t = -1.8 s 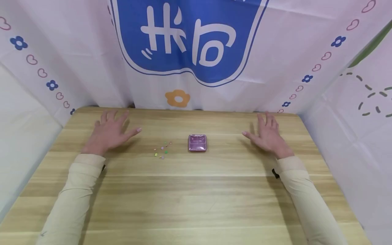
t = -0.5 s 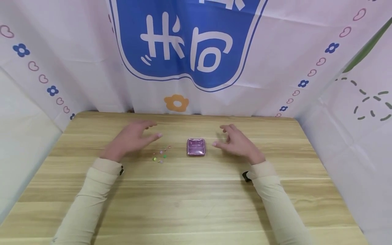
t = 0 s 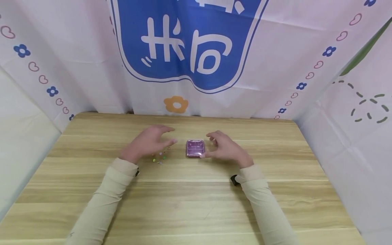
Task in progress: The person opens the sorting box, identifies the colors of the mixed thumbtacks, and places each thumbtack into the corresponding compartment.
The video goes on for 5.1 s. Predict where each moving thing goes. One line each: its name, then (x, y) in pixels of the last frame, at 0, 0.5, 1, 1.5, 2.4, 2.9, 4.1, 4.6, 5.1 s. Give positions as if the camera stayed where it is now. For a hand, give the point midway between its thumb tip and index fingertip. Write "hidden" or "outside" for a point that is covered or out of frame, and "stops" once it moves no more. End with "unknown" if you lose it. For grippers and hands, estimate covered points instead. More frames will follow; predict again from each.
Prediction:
left hand: (170, 135) (182, 143) (188, 147) (191, 147) (191, 153) (192, 153) (186, 134) (187, 143) (185, 146)
right hand: (199, 145) (194, 150) (190, 151) (191, 149) (191, 151) (193, 151) (191, 151) (195, 153) (195, 152)

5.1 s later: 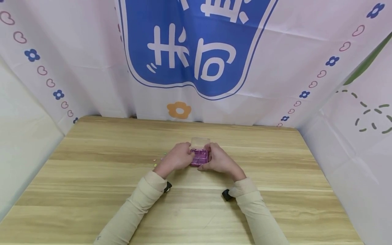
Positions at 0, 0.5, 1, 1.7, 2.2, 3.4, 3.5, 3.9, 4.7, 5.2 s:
pale yellow thumbtack: hidden hidden hidden hidden (165, 153) (173, 144) (176, 144) (185, 146) hidden hidden
left hand: (188, 151) (188, 154) (172, 140) (158, 154) (156, 153) (168, 145) (170, 145) (180, 147) (195, 155) (197, 153)

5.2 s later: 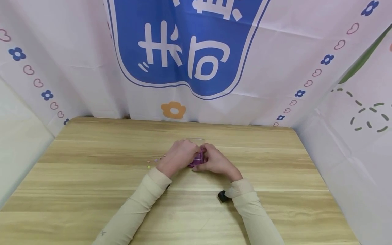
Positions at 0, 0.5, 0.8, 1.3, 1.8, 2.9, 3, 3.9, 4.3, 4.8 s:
green thumbtack: hidden hidden hidden hidden hidden hidden hidden (162, 157) (165, 148) (169, 149)
left hand: (191, 154) (194, 153) (195, 152) (191, 152) (178, 154) (153, 165) (154, 166) (154, 161) (160, 150) (163, 148)

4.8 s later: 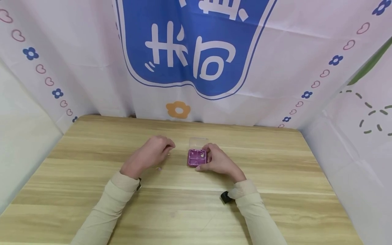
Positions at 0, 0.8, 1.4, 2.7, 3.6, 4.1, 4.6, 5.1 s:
green thumbtack: (173, 148) hidden hidden hidden (201, 157) stops
left hand: (168, 147) (191, 153) (195, 154) (195, 155) (159, 155) (147, 166) unknown

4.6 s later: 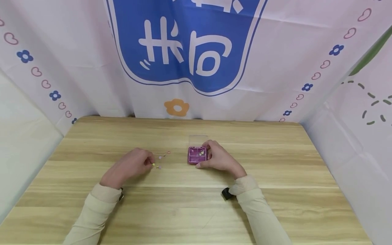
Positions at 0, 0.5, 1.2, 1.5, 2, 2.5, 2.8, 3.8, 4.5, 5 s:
peach thumbtack: hidden hidden hidden (153, 159) (152, 160) (155, 154) (157, 152) (181, 149) (199, 148) hidden

